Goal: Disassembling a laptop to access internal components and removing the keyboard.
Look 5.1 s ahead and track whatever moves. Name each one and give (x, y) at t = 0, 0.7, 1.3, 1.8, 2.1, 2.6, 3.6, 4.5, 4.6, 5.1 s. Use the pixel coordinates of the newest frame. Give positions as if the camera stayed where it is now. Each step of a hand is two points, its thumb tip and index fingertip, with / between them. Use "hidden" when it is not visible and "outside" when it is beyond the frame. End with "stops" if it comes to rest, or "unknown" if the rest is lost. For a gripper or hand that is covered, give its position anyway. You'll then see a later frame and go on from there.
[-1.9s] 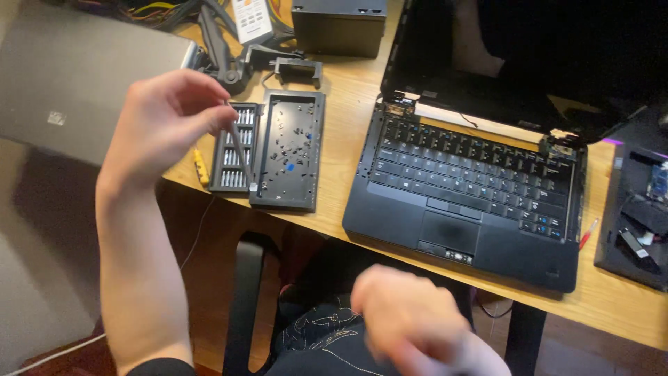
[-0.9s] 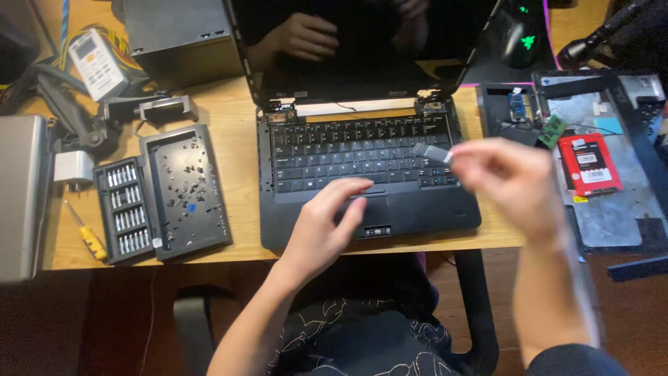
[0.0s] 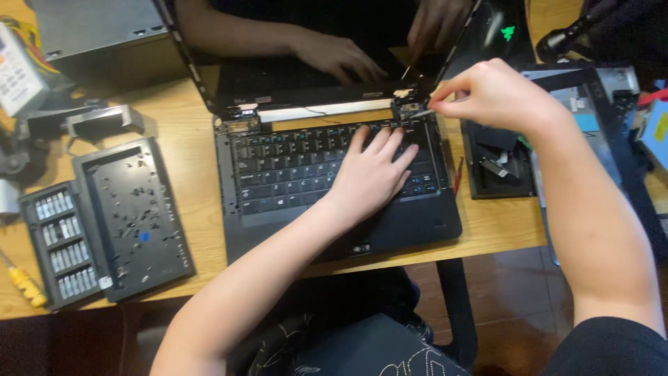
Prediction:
silver precision screwdriver: (426, 113) (424, 110) (425, 107) (415, 105) (415, 106) (415, 108) (418, 103) (417, 108) stops
right hand: (437, 109)/(434, 99) (435, 108)/(432, 98) (431, 104)/(430, 97) (415, 103)/(417, 98) (421, 101)/(413, 90) (414, 103)/(407, 90) (417, 97)/(418, 86) (421, 110)/(424, 88) (417, 108)/(434, 94) (422, 111)/(438, 102)

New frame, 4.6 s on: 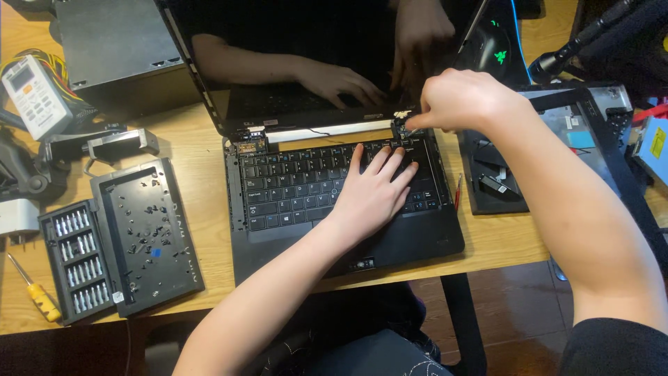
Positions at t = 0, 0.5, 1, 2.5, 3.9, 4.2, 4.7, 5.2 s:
silver precision screwdriver: (413, 128) (417, 130) (431, 112) (417, 170) (365, 201) (388, 169) (341, 130) (267, 136)
left hand: (406, 189)/(413, 162) (406, 189)/(413, 162) (405, 189)/(414, 162) (398, 201)/(403, 186) (151, 203)/(149, 202) (291, 222)/(278, 194) (304, 217)/(283, 186) (303, 217)/(283, 185)
right hand: (417, 130)/(432, 117) (422, 133)/(436, 124) (425, 127)/(432, 117) (409, 183)/(403, 183) (369, 195)/(357, 176) (376, 179)/(361, 164) (324, 143)/(318, 139) (254, 126)/(265, 135)

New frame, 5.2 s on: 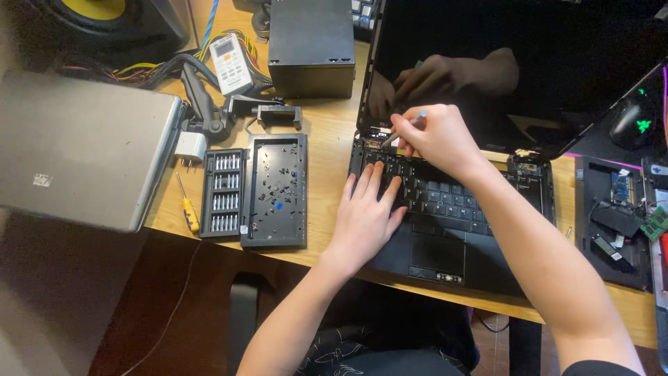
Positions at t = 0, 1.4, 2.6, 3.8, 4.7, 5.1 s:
silver precision screwdriver: (402, 131) (378, 135) (324, 192) (384, 201) (413, 148) (388, 140)
left hand: (402, 211)/(395, 178) (402, 208)/(395, 176) (407, 206)/(400, 172) (355, 203)/(359, 197) (406, 215)/(402, 183) (403, 215)/(401, 184)
right hand: (394, 120)/(395, 130) (374, 126)/(379, 116) (360, 153)/(353, 150) (393, 209)/(374, 197) (418, 151)/(418, 142) (395, 141)/(394, 136)

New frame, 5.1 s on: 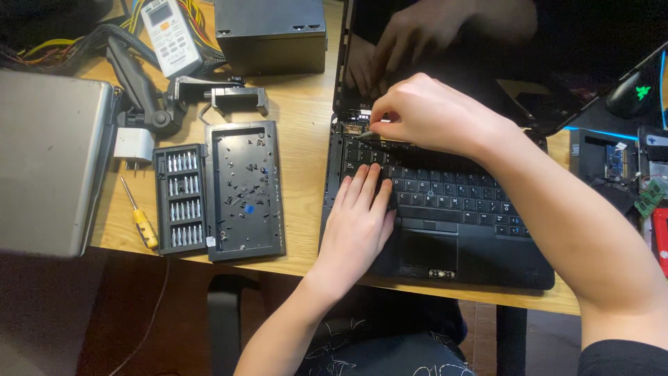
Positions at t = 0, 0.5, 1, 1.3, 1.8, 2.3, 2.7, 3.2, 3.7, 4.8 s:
silver precision screwdriver: (369, 134) (363, 133) (359, 132) (354, 133) hidden hidden hidden hidden hidden (386, 127)
right hand: (377, 132)/(376, 124) (370, 128)/(369, 124) (364, 122)/(371, 119) (365, 126)/(367, 120) (363, 127)/(368, 126) (362, 132)/(362, 129) (364, 132)/(359, 136) (363, 124)/(368, 120) (357, 127)/(360, 118) (394, 135)/(393, 126)

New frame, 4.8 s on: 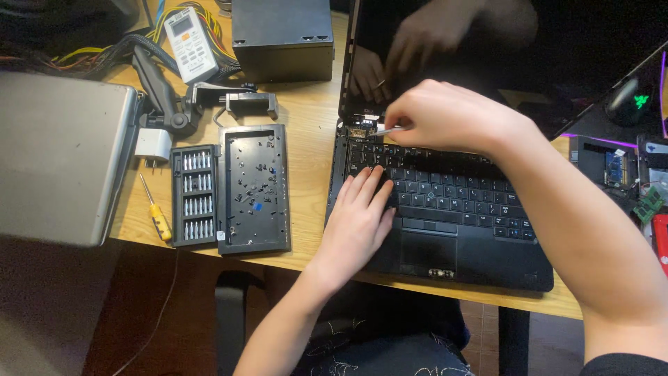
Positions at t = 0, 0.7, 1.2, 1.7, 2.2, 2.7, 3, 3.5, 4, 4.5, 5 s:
silver precision screwdriver: (390, 131) (422, 196) (446, 190) (437, 198) (438, 217) (452, 220) (453, 221) (449, 223) stops
black mouse with green logo: (631, 96) (631, 96) (631, 96) (631, 96) (631, 96) (627, 86) (622, 90) (614, 88) (610, 90) stops
left hand: (389, 211)/(387, 181) (376, 200)/(380, 189) (239, 166)/(234, 164) (238, 153)/(231, 146) (423, 241)/(428, 210) (425, 237)/(432, 212) (425, 239)/(433, 213) (425, 239)/(427, 220) stops
right hand: (398, 139)/(397, 130) (427, 208)/(417, 194) (449, 199)/(443, 191) (440, 208)/(435, 200) (450, 215)/(445, 200) (609, 96)/(637, 80) (594, 101)/(635, 72) (589, 98)/(625, 65) (587, 99)/(619, 70) (585, 98)/(613, 72) (583, 98)/(608, 76)

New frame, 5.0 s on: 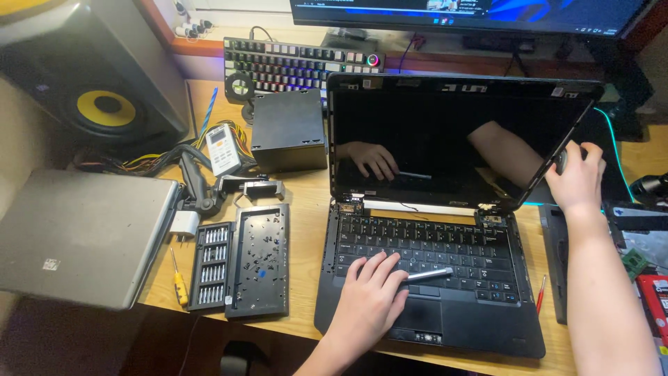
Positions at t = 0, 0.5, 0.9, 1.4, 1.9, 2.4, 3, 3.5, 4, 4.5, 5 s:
silver precision screwdriver: (423, 276) (421, 275) (422, 275) (416, 276) (406, 277) (403, 281) (401, 281) (400, 280) (402, 279) (426, 290) (496, 230)
left hand: (404, 294)/(403, 274) (404, 294)/(403, 274) (404, 294)/(403, 275) (400, 281)/(396, 275) (392, 286)/(387, 281) (388, 290)/(383, 285) (386, 290)/(380, 285) (386, 289)/(380, 284) (386, 287)/(380, 282) (402, 287)/(395, 290) (397, 245)/(391, 220)
right hand: (550, 166)/(565, 147) (550, 167)/(565, 147) (549, 165)/(569, 144) (586, 147)/(604, 132) (582, 159)/(580, 167) (543, 164)/(564, 148) (549, 165)/(567, 153) (551, 163)/(566, 154) (549, 162)/(573, 143) (510, 247)/(498, 226) (499, 237)/(498, 216)

